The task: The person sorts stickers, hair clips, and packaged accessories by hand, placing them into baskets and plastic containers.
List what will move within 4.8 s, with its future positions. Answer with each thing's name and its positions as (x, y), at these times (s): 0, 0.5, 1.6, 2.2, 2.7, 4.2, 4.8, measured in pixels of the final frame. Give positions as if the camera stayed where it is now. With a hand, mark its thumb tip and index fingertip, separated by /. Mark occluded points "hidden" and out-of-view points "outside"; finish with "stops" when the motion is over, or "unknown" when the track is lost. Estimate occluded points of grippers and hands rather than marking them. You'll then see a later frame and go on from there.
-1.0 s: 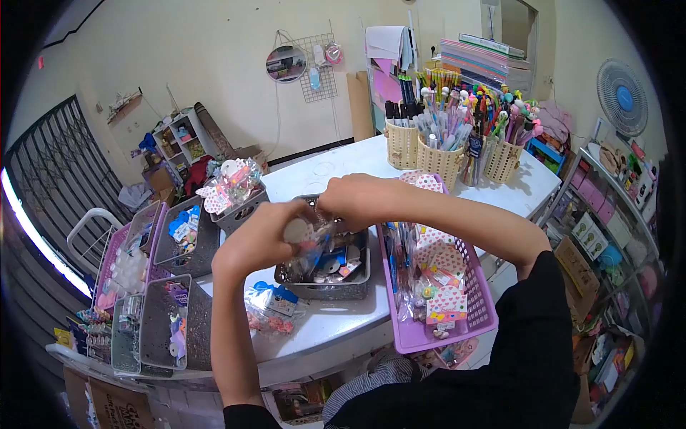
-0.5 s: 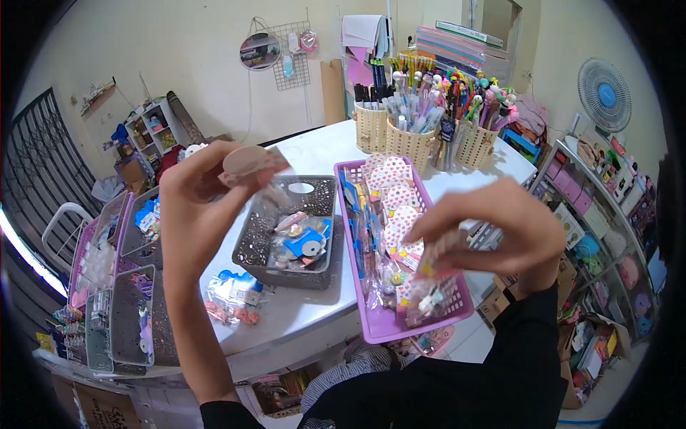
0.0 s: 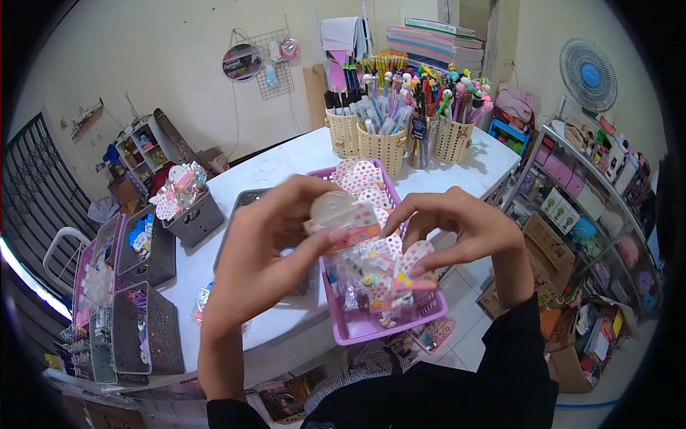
pink polka-dot accessory packet: (345, 234) (401, 289) (337, 287) stops
pink polka-dot accessory packet: (407, 281) hidden (384, 267) hidden hidden hidden hidden
pink polka-dot accessory packet: (268, 233) (268, 233) (260, 210) (377, 261) (363, 276) (367, 270) (367, 270)
blue-topped accessory packet: (276, 255) (276, 255) (276, 255) (276, 255) (280, 240) (330, 223) (331, 240)
left hand: (345, 242)/(336, 203) (401, 287)/(402, 255) (247, 206)/(251, 191) (241, 242)/(241, 211) (279, 268)/(266, 226) (222, 199)/(232, 197) (278, 238)/(269, 221)
right hand: (418, 274)/(388, 232) (438, 218)/(429, 192) (389, 230)/(384, 220) (392, 261)/(363, 233) (375, 251)/(354, 228) (346, 211)/(331, 202) (338, 228)/(318, 222)

